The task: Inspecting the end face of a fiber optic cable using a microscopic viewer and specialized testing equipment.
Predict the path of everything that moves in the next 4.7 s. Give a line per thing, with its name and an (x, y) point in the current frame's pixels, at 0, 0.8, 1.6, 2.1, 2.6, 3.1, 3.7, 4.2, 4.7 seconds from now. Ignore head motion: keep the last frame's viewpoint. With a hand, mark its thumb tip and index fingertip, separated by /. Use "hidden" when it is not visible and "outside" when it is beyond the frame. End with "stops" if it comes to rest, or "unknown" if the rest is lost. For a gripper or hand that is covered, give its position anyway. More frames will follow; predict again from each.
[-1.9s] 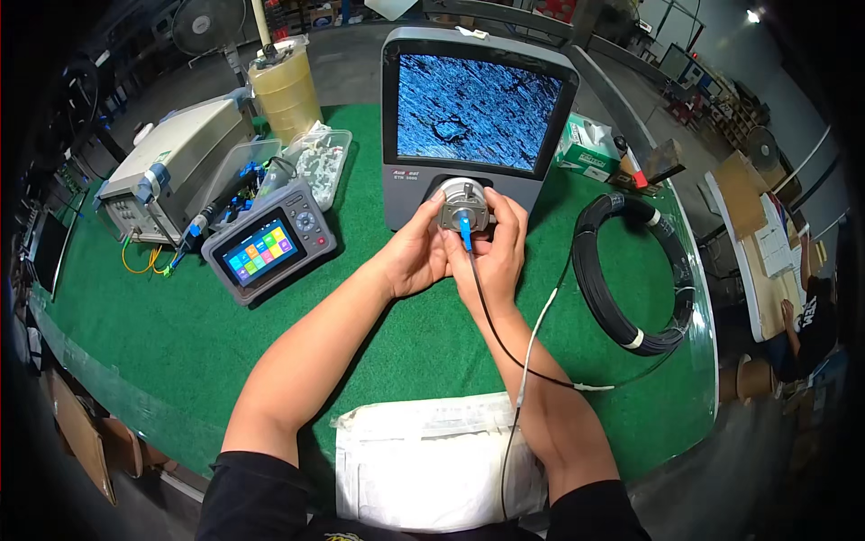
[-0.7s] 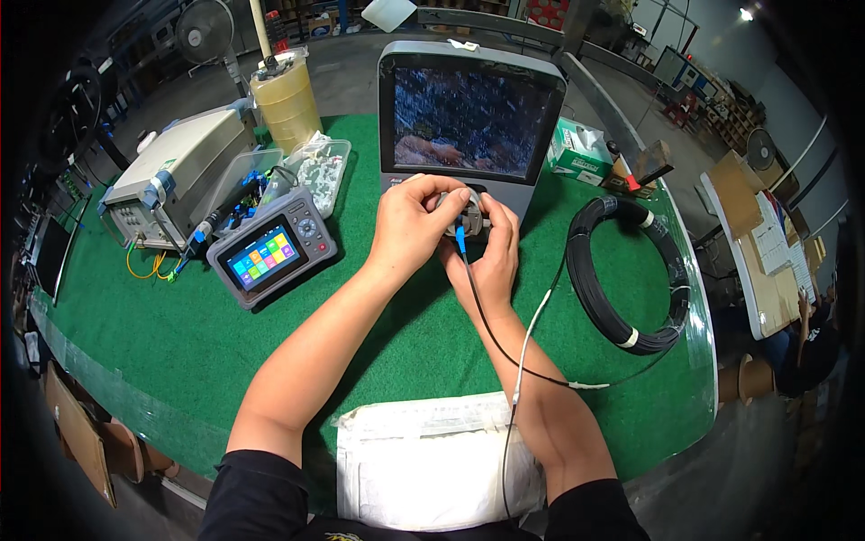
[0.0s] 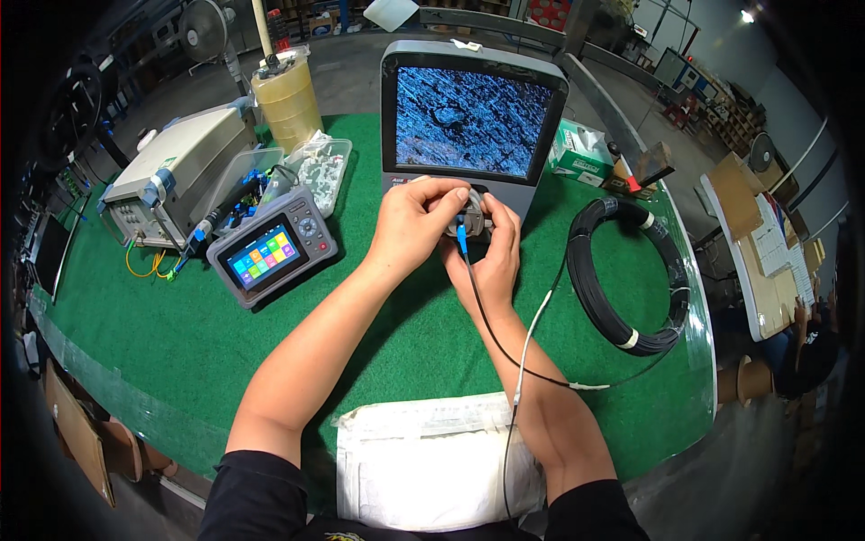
black fiber optic cable with blue connector: (462, 238) (461, 237) (455, 303) (460, 493) (449, 485) (449, 489) (445, 484) stops
left hand: (461, 194)/(460, 190) (442, 200)/(451, 191) (456, 207)/(451, 181) (456, 200)/(450, 176) (457, 203)/(455, 179) (458, 202)/(455, 177) (455, 201)/(449, 179) (453, 199)/(437, 176) (448, 201)/(440, 176)
right hand: (448, 236)/(490, 196) (456, 241)/(482, 202) (460, 309)/(454, 294) (461, 498)/(462, 481) (446, 489)/(451, 475) stops

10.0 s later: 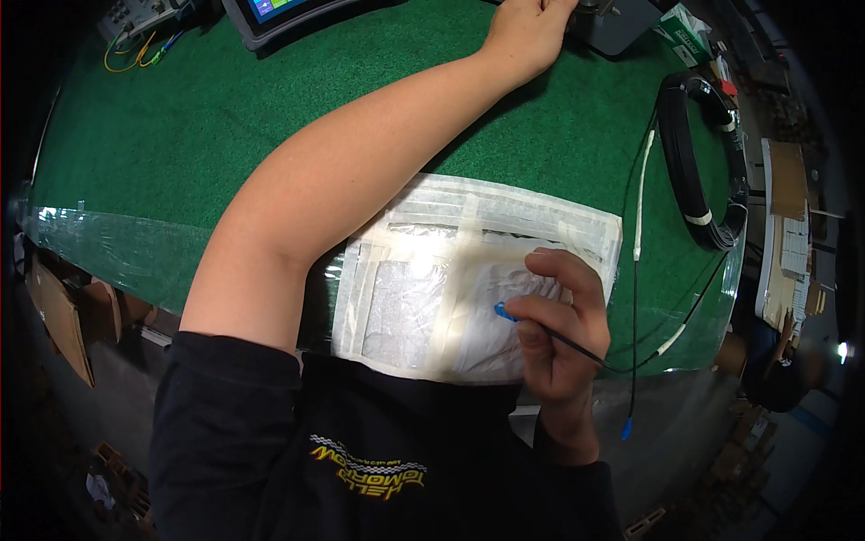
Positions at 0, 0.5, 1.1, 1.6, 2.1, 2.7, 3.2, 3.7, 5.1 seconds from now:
black fiber optic cable with blue connector: (503, 311) (509, 313) (498, 310) (499, 314) (493, 316) (492, 326) (535, 331) (520, 316) (525, 335)
right hand: (504, 323)/(511, 301) (508, 322)/(515, 304) (500, 329)/(511, 307) (497, 333)/(507, 310) (492, 335)/(505, 311) (491, 334)/(504, 311) (541, 354)/(547, 320) (507, 347)/(524, 320) (525, 344)/(538, 328)

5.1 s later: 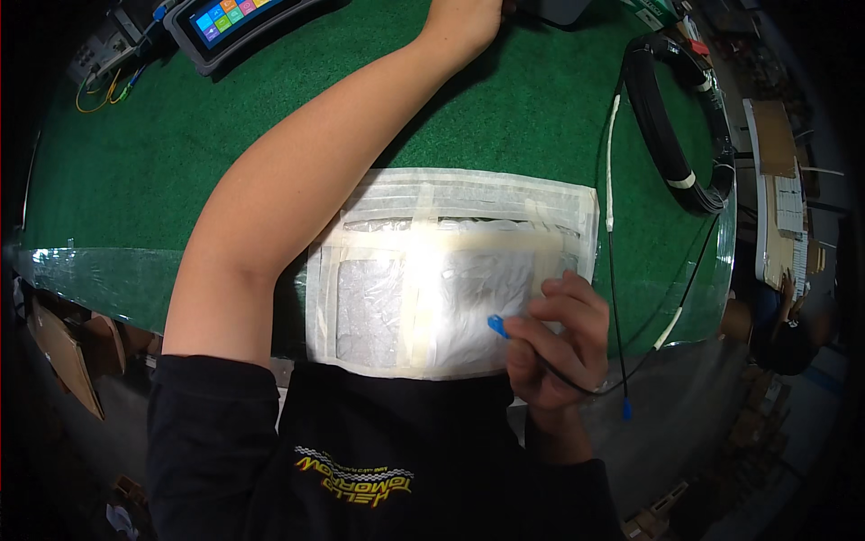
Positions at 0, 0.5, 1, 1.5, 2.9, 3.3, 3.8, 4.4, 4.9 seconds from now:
black fiber optic cable with blue connector: (497, 325) (496, 315) (506, 305) (523, 292) (503, 298) (507, 318) (496, 309) (508, 311) (523, 296)
right hand: (499, 334)/(510, 317) (502, 331)/(512, 314) (515, 321)/(522, 302) (525, 307)/(529, 291) (512, 314)/(517, 295) (520, 322)/(525, 300) (506, 327)/(514, 303) (502, 332)/(510, 308) (528, 309)/(528, 293)

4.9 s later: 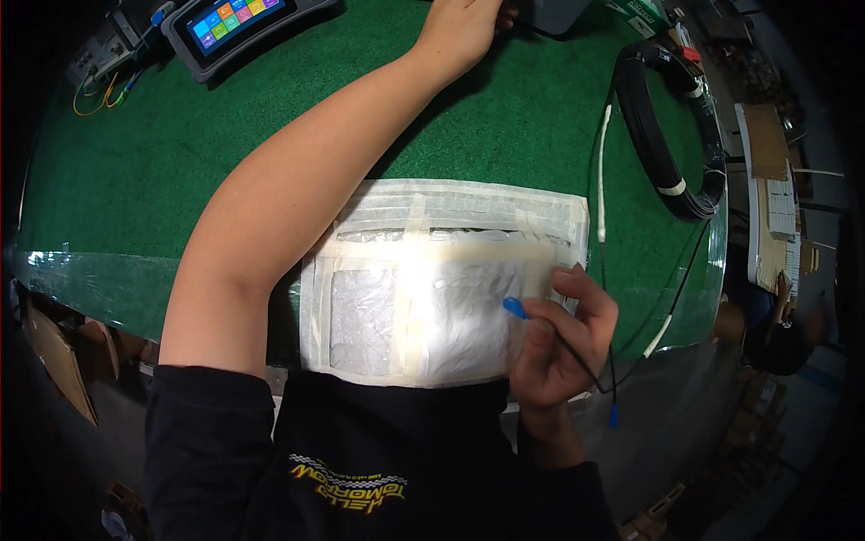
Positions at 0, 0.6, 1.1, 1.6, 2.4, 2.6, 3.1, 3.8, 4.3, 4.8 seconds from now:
black fiber optic cable with blue connector: (515, 307) (512, 305) (516, 301) (513, 297) (518, 315) (511, 313) (505, 248) outside (509, 0) outside
right hand: (520, 320)/(520, 304) (522, 317)/(519, 303) (525, 313)/(525, 296) (531, 318)/(527, 294) (544, 312)/(538, 298) (534, 310)/(526, 298) (518, 277)/(518, 240) (498, 47)/(506, 7) (493, 45)/(500, 9) (494, 24)/outside

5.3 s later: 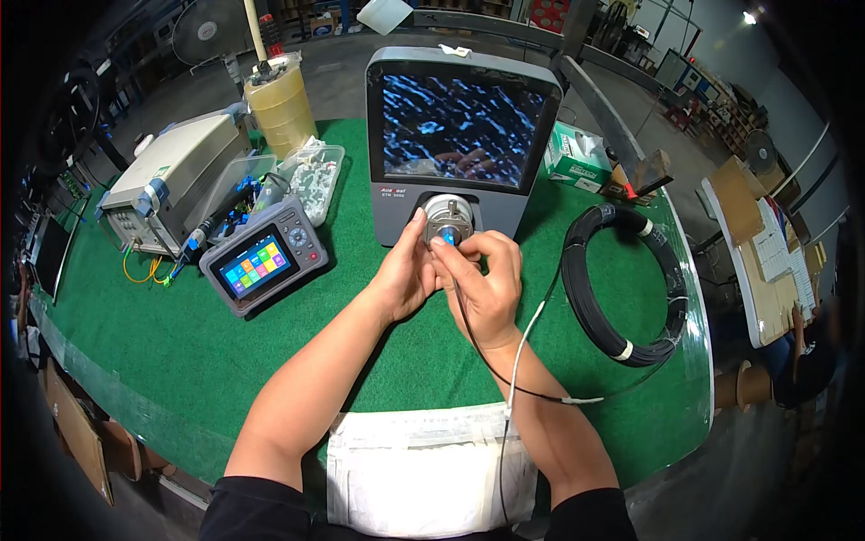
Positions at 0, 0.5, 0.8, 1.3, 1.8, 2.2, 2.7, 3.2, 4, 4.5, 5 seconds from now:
black fiber optic cable with blue connector: (447, 237) (454, 252) stops
left hand: (415, 207)/(459, 227) (427, 200)/(470, 222) (426, 202)/(469, 222) (425, 207)/(471, 225) (424, 205)/(470, 226) (440, 205)/(423, 224) (457, 210)/(450, 203) stops
right hand: (436, 266)/(443, 241) (445, 254)/(472, 213) (445, 252)/(471, 212) (440, 252)/(474, 215) (440, 251)/(474, 214) (441, 250)/(476, 215) (442, 248)/(474, 213) (443, 250)/(475, 213) (450, 251)/(472, 211) (450, 253)/(481, 218) (487, 236)/(487, 231)

